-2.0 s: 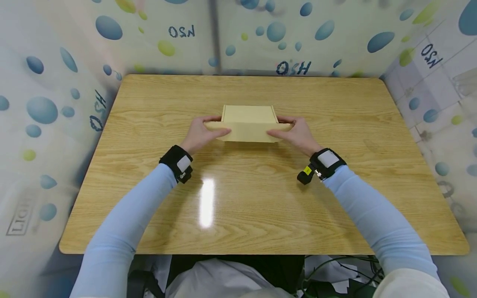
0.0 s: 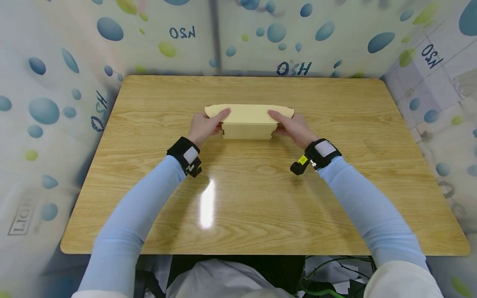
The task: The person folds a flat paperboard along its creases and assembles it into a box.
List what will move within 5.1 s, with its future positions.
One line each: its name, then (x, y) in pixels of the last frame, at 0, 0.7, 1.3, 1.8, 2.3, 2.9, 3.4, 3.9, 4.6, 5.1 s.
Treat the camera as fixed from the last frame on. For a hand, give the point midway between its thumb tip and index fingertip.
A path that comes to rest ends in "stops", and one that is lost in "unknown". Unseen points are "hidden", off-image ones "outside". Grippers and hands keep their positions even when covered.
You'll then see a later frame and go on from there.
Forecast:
left hand: (230, 120) (232, 119) (232, 118) (229, 109) (238, 111) (240, 121) (240, 121) (239, 121) (237, 120) (238, 117)
right hand: (278, 112) (278, 113) (278, 114) (284, 106) (272, 113) (270, 123) (271, 125) (271, 122) (272, 120) (272, 117)

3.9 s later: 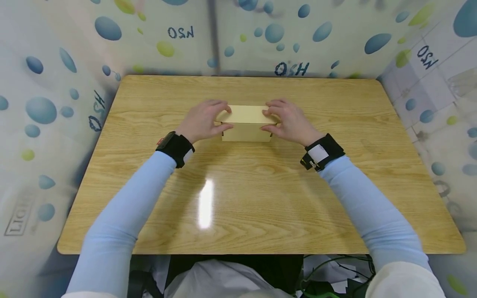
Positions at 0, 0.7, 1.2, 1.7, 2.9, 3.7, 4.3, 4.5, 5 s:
left hand: (237, 121) (235, 119) (236, 117) (237, 108) (233, 97) stops
right hand: (269, 121) (270, 119) (270, 117) (274, 112) (279, 101) stops

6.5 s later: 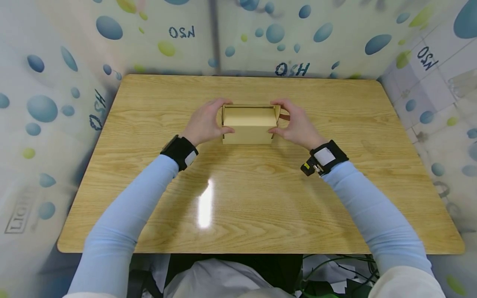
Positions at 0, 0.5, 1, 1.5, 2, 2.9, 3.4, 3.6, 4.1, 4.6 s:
left hand: (239, 117) (240, 118) (240, 119) (239, 120) (239, 121) (240, 122) (230, 104) (231, 108) (233, 116) (229, 120)
right hand: (275, 118) (275, 119) (275, 120) (276, 122) (277, 125) (276, 126) (284, 105) (282, 109) (273, 117) (273, 118)

